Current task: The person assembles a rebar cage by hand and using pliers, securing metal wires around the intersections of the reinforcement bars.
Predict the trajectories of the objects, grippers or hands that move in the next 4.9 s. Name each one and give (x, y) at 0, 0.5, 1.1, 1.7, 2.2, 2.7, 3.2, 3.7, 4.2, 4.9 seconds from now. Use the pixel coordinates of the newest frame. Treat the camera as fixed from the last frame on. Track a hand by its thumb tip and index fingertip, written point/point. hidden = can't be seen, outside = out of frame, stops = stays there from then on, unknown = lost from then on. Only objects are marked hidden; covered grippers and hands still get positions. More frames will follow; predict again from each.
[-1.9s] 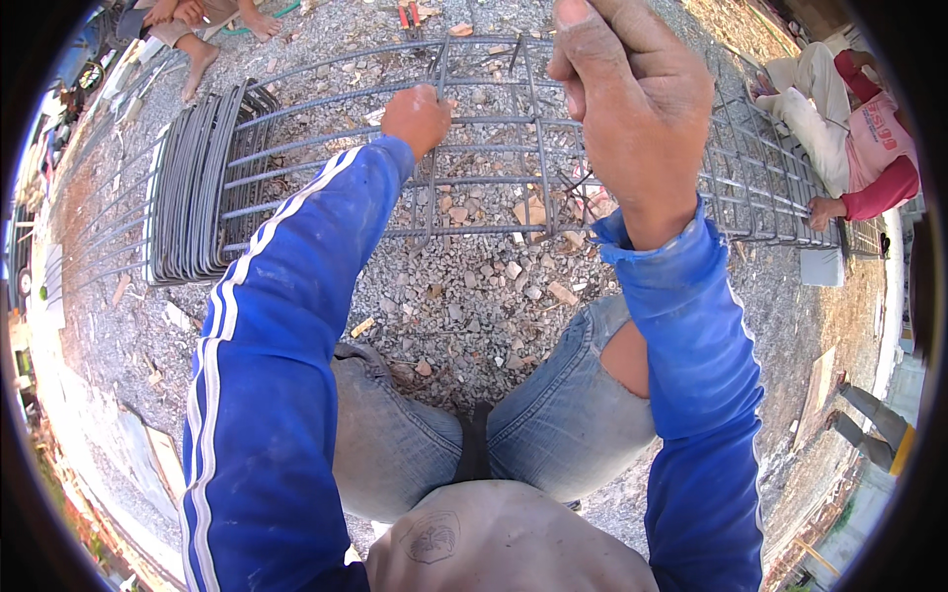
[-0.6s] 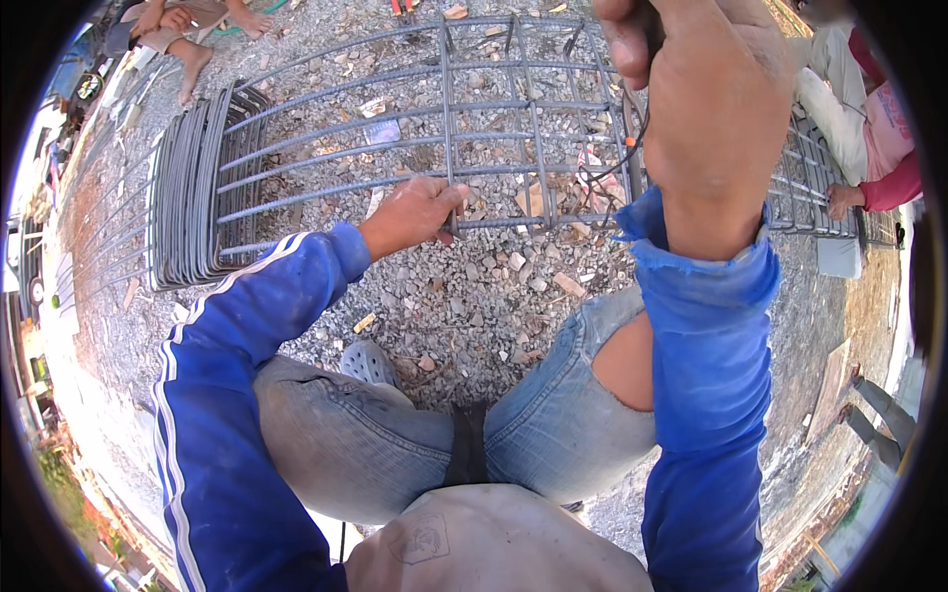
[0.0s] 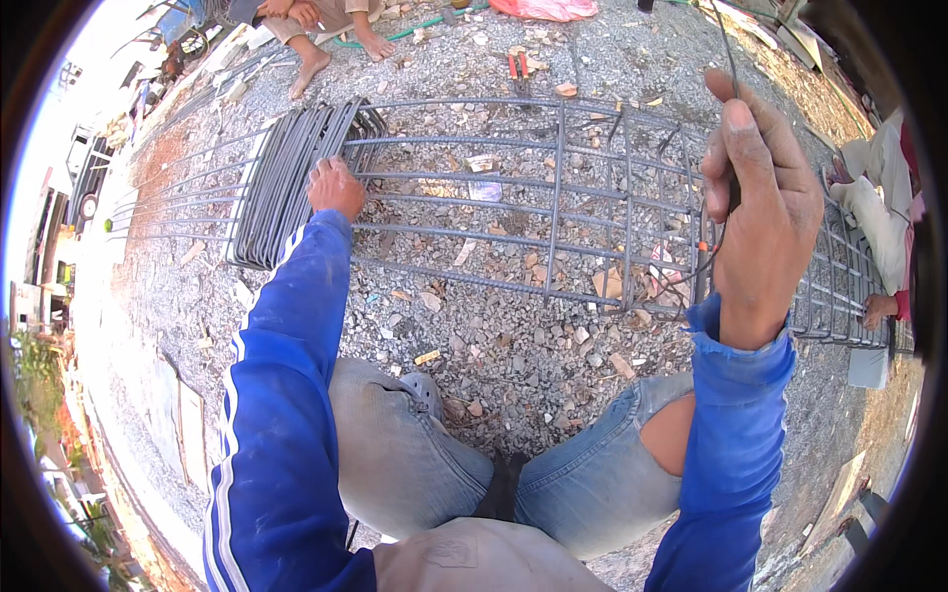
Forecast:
thin dark tie wire: (733, 185) (703, 176) (700, 181) (670, 170) (664, 171) (656, 173) (665, 167) (648, 167) stops
rectangular rebar stirrup: (335, 175) (381, 186) (427, 182) (480, 190) stops
rectangular rebar stirrup: hidden hidden hidden hidden hidden hidden (319, 182) (328, 185) (393, 185) (411, 185)
left hand: (349, 175)/(340, 161) (386, 165)/(371, 168) (440, 158)/(428, 151) (491, 163)/(480, 156) (493, 164)/(484, 155) (494, 162)/(483, 153) (331, 177)/(319, 168) (329, 181)/(323, 178) (399, 160)/(392, 159) (419, 152)/(414, 142)
right hand: (736, 110)/(711, 83) (705, 103)/(680, 78) (701, 113)/(677, 85) (664, 106)/(646, 86) (655, 109)/(640, 88) (646, 111)/(629, 92) (660, 108)/(640, 85) (641, 108)/(623, 86) (637, 110)/(620, 90) unknown

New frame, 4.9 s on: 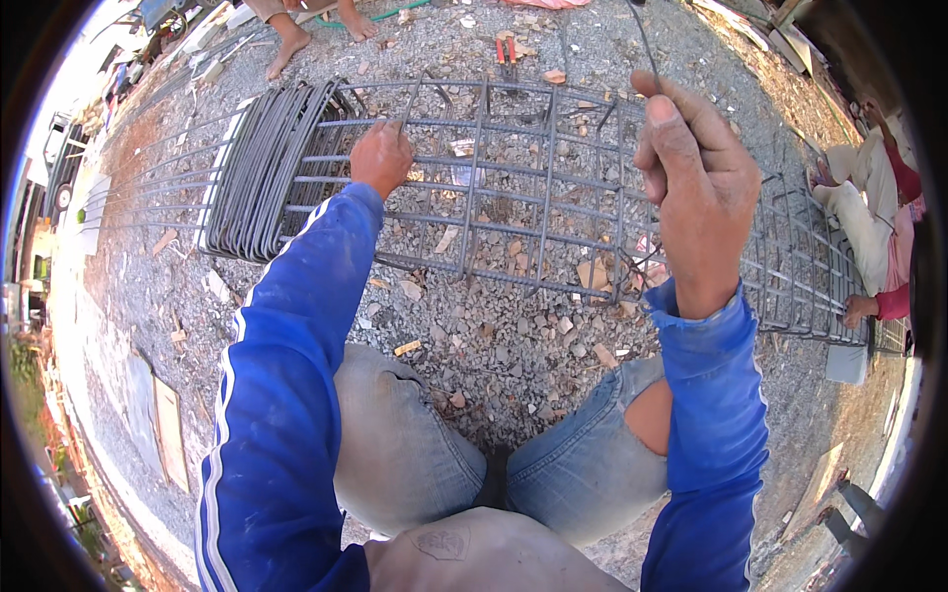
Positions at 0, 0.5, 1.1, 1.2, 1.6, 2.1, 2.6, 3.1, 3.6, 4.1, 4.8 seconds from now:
thin dark tie wire: (661, 166) (660, 166) (666, 164) (664, 160) (653, 157) (661, 157) (674, 172) (656, 153) (650, 152) (657, 151) (676, 146)
rectangular rebar stirrup: hidden hidden hidden hidden (308, 161) (303, 158) (334, 166) (337, 166) (335, 186) (341, 187) (340, 166)
left hand: (403, 135)/(398, 124) (404, 131)/(400, 123) (338, 135)/(325, 129) (315, 152)/(302, 147) (318, 160)/(309, 151) (306, 161)/(296, 162) (345, 158)/(334, 163) (341, 154)/(333, 163) (328, 209)/(322, 222) (342, 232)/(330, 250) (326, 223)/(320, 218)

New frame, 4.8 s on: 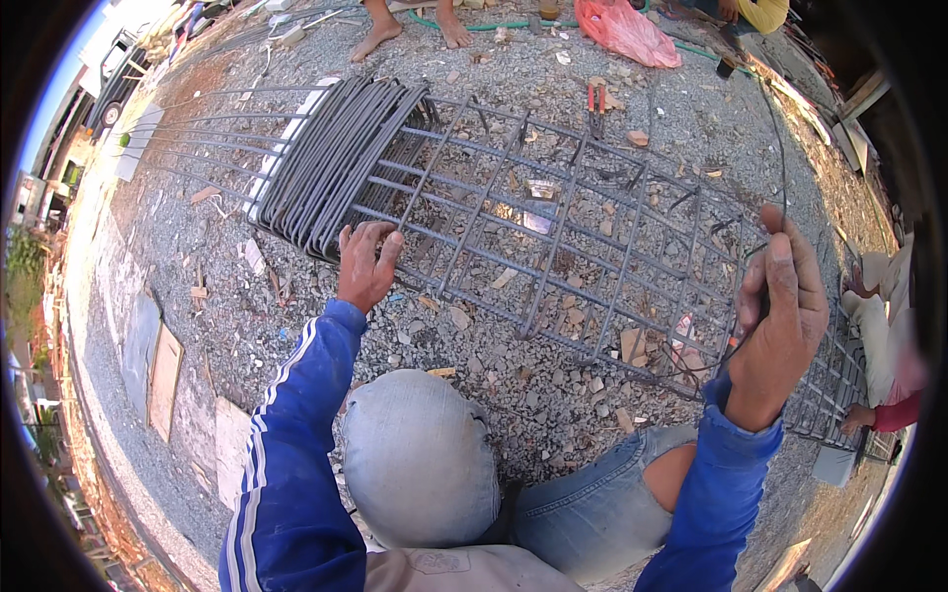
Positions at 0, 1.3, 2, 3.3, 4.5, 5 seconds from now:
thin dark tie wire: (767, 281) hidden (738, 330) (611, 354) (587, 364) (590, 346)
left hand: (399, 235)/(390, 227) (317, 88)/(305, 105) (309, 83)/(300, 84) (581, 390)/(572, 373) (580, 383)/(581, 386) (576, 342)/(571, 339)
right hand: (781, 239)/(765, 210) (765, 317)/(769, 309) (748, 297)/(746, 281) (637, 355)/(639, 354) (604, 347)/(610, 347) (592, 355)/(601, 356)

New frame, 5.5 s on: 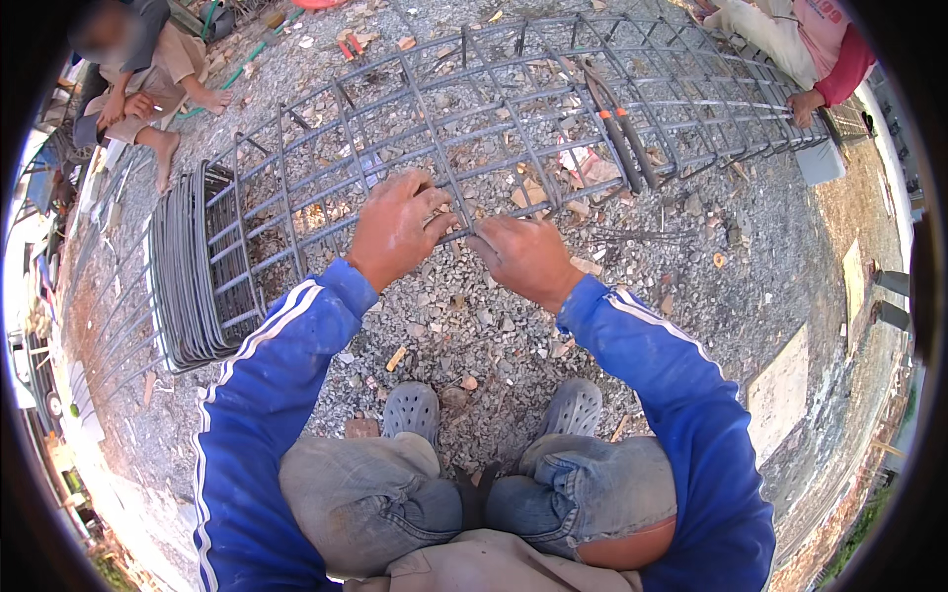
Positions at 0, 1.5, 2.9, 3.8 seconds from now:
thin dark tie wire: (465, 234) (472, 231) (493, 229) hidden
left hand: (450, 217)/(450, 203) (475, 197)/(460, 236) (485, 215)/(464, 246) (433, 252)/(450, 258)
right hand: (475, 246)/(482, 235) (488, 241)/(492, 240) (501, 238)/(510, 244) (609, 146)/(628, 122)

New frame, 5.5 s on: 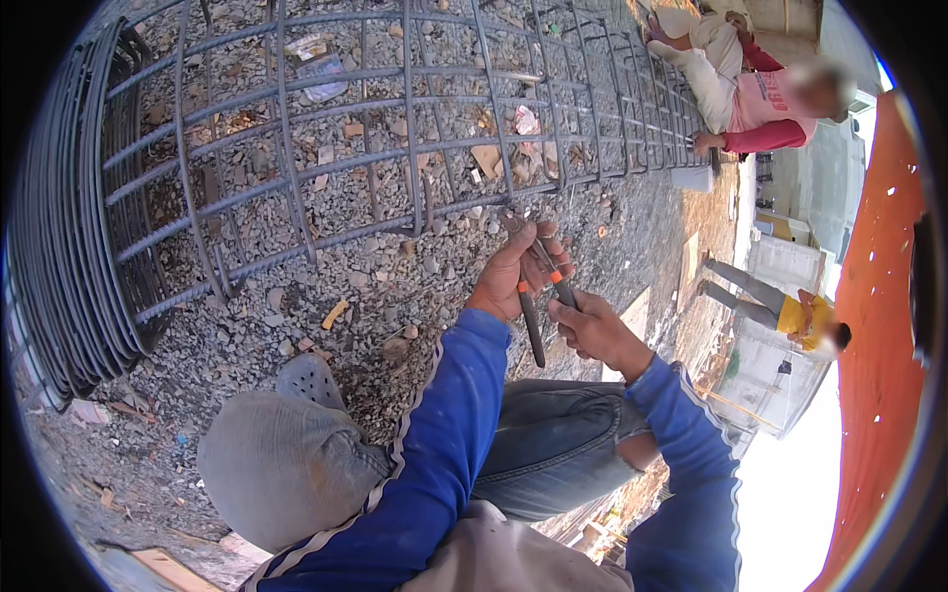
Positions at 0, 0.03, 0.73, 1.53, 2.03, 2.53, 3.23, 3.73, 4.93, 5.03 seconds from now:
orange and black pliers: (539, 284) (540, 283) (560, 269) (591, 238) (575, 180) (587, 241) (475, 263) (468, 272) (519, 270) (526, 266)
thin dark tie wire: hidden hidden hidden hidden (612, 278) (631, 203) hidden hidden hidden hidden
left hand: (521, 224)/(551, 227) (522, 224)/(552, 227) (536, 204)/(550, 224) (557, 192)/(568, 203) (533, 186)/(560, 178) (442, 153)/(456, 168) (414, 147)/(420, 161) (414, 144)/(415, 158) (516, 232)/(525, 224) (521, 231)/(529, 222)
right hand: (552, 306)/(564, 323) (553, 305)/(566, 322) (574, 299)/(588, 282) (632, 286)/(629, 283) (639, 174)/(626, 141) (620, 284)/(628, 258) (468, 286)/(479, 267) (452, 317)/(449, 307) (505, 305)/(504, 293) (514, 300)/(517, 282)

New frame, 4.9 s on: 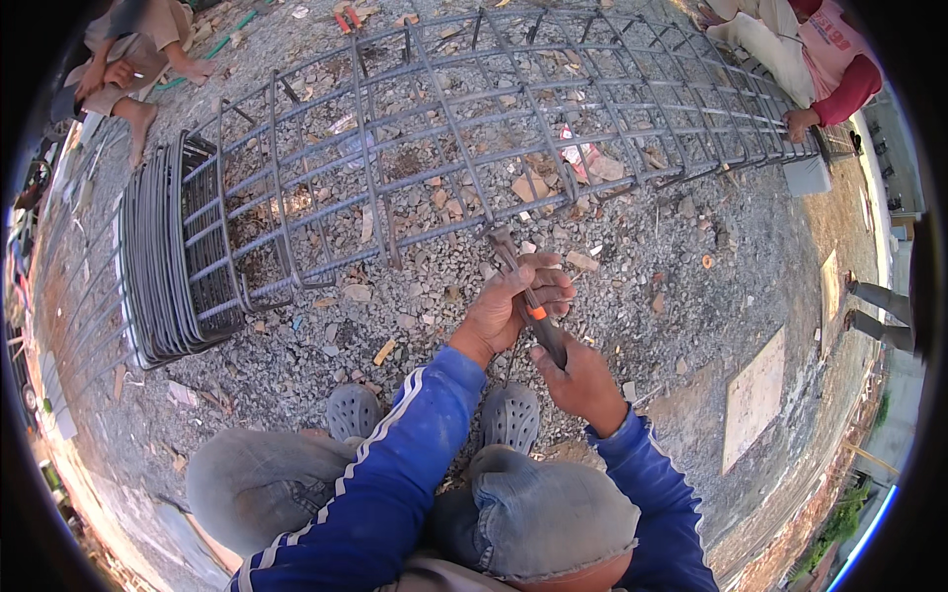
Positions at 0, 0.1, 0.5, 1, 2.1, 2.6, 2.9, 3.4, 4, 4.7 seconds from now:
orange and black pliers: (535, 309) (541, 304) (520, 302) (525, 312) (531, 317) (526, 324) (553, 321) (570, 356) (574, 373) (574, 373)
thin dark tie wire: hidden hidden hidden hidden hidden hidden hidden hidden (570, 295) (372, 211)
left hand: (524, 265)/(553, 258) (531, 264)/(555, 255) (528, 278)/(535, 266) (526, 276)/(552, 277) (532, 262)/(545, 284) (537, 264)/(530, 294) (548, 263)/(559, 289) (579, 318)/(569, 320) (581, 270)/(570, 282) (340, 90)/(374, 92)
right hand: (538, 354)/(547, 341) (548, 348)/(562, 328) (508, 334)/(520, 329) (527, 365)/(527, 372) (527, 360)/(533, 370) (510, 363)/(515, 371) (541, 349)/(524, 352) (561, 342)/(557, 339) (618, 325)/(608, 320) (385, 219)/(392, 195)

